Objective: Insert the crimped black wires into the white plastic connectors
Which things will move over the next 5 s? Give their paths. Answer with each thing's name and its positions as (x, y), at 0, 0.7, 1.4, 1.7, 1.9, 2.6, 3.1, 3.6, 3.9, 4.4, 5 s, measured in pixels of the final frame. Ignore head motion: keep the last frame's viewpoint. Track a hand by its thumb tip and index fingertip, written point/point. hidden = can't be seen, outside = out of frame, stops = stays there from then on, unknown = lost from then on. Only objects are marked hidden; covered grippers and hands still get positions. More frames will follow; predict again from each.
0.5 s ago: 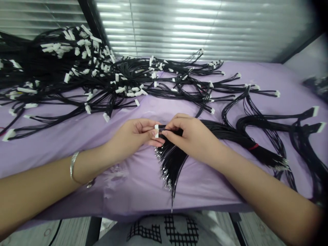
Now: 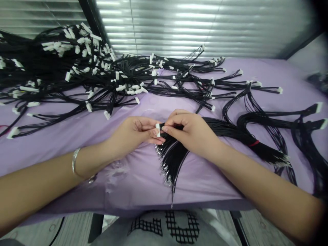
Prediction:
white plastic connector: (158, 130) (153, 122) (153, 122) (153, 123) (153, 126) (156, 127) stops
crimped black wire: hidden hidden hidden (162, 136) (165, 129) (165, 128) (162, 130) (163, 129) (164, 127) stops
left hand: (163, 132)/(165, 129) (157, 124)/(159, 119) (157, 122)/(157, 121) (158, 122)/(158, 125) (157, 124)/(160, 126) (160, 126)/(163, 126) stops
right hand: (164, 128)/(166, 135) (170, 141)/(168, 142) (171, 153)/(174, 159) (167, 139)/(163, 143) (168, 131)/(170, 136) (169, 131)/(171, 137) (166, 131)/(168, 138) (167, 130)/(168, 136) (168, 127)/(169, 134) (168, 125)/(171, 133) (169, 123)/(173, 133)

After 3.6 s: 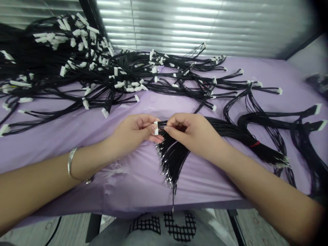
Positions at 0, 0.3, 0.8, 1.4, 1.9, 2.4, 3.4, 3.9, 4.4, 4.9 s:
crimped black wire: hidden hidden hidden hidden hidden hidden (169, 149) (171, 129) (166, 134) (169, 129)
left hand: (160, 127)/(164, 127) (160, 126)/(164, 126) (161, 127)/(164, 127) (161, 126)/(162, 127) (162, 126)/(162, 126) (161, 126)/(162, 125) (160, 123)/(161, 122) stops
right hand: (168, 130)/(169, 135) (168, 126)/(169, 133) (168, 124)/(171, 132) (170, 123)/(173, 132) (168, 123)/(171, 132) (167, 129)/(167, 135) (174, 148)/(174, 154) (178, 131)/(178, 139) (173, 137)/(169, 142) (172, 130)/(173, 137)

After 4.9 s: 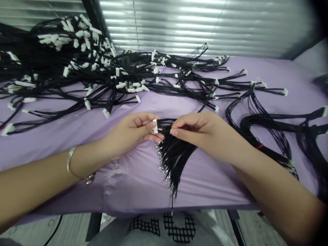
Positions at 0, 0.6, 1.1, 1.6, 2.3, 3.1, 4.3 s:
white plastic connector: (155, 126) (156, 126) (156, 128) (156, 128) (156, 128) (156, 129) (161, 133)
crimped black wire: (170, 131) (172, 131) (172, 130) (172, 130) (169, 133) (168, 132) (170, 121)
left hand: (160, 125)/(161, 124) (160, 126)/(162, 125) (162, 127)/(163, 126) (162, 126)/(162, 125) (161, 127)/(162, 126) (161, 127)/(163, 126) (166, 134)/(167, 124)
right hand: (173, 132)/(174, 138) (180, 134)/(181, 140) (180, 133)/(180, 138) (179, 134)/(179, 139) (177, 134)/(178, 140) (173, 134)/(174, 140) (182, 119)/(167, 115)

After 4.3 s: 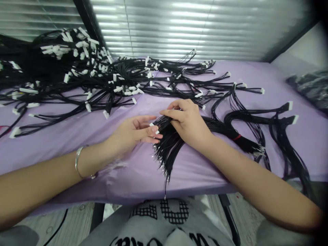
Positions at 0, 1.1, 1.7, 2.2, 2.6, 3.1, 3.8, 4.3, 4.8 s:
white plastic connector: (154, 128) (151, 124) (152, 127) (152, 127) (152, 129) (150, 121) (152, 127) stops
crimped black wire: (162, 119) (163, 120) (160, 126) (159, 126) (157, 128) hidden hidden hidden hidden
crimped black wire: hidden hidden hidden hidden hidden (162, 145) (162, 123) stops
left hand: (158, 129)/(159, 121) (158, 126)/(160, 124) (157, 127)/(158, 118) (154, 128)/(157, 124) (153, 130)/(157, 125) (150, 122)/(152, 118) (156, 128)/(157, 123) stops
right hand: (172, 117)/(159, 114) (167, 122)/(162, 124) (166, 124)/(164, 123) (165, 124)/(164, 128) (163, 124)/(161, 132) (163, 146)/(165, 146) (165, 123)/(165, 125) stops

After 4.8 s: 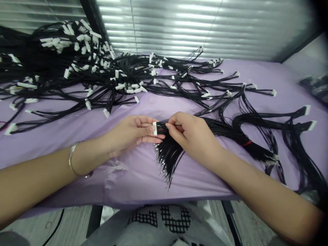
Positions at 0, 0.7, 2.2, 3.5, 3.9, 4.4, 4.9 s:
crimped black wire: hidden hidden (162, 141) (167, 130) stops
right hand: (170, 127)/(169, 128) (168, 126)/(168, 128) (168, 143)/(162, 145) (173, 131)/(174, 138) (172, 130)/(172, 137) (171, 130)/(171, 136) (170, 130)/(170, 135)

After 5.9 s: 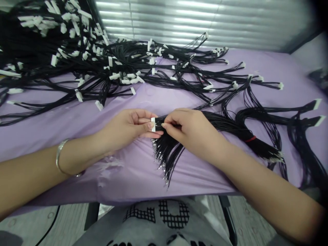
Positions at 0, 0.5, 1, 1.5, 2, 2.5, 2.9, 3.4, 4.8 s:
crimped black wire: hidden hidden hidden (168, 155) (162, 129) (161, 131) (167, 127) (167, 127) (163, 126)
right hand: (165, 125)/(166, 130) (162, 126)/(163, 132) (175, 146)/(175, 152) (172, 150)/(172, 155) (169, 131)/(169, 137) (169, 131)/(164, 138) (174, 129)/(174, 135) (175, 128)/(174, 135) (168, 125)/(171, 131)

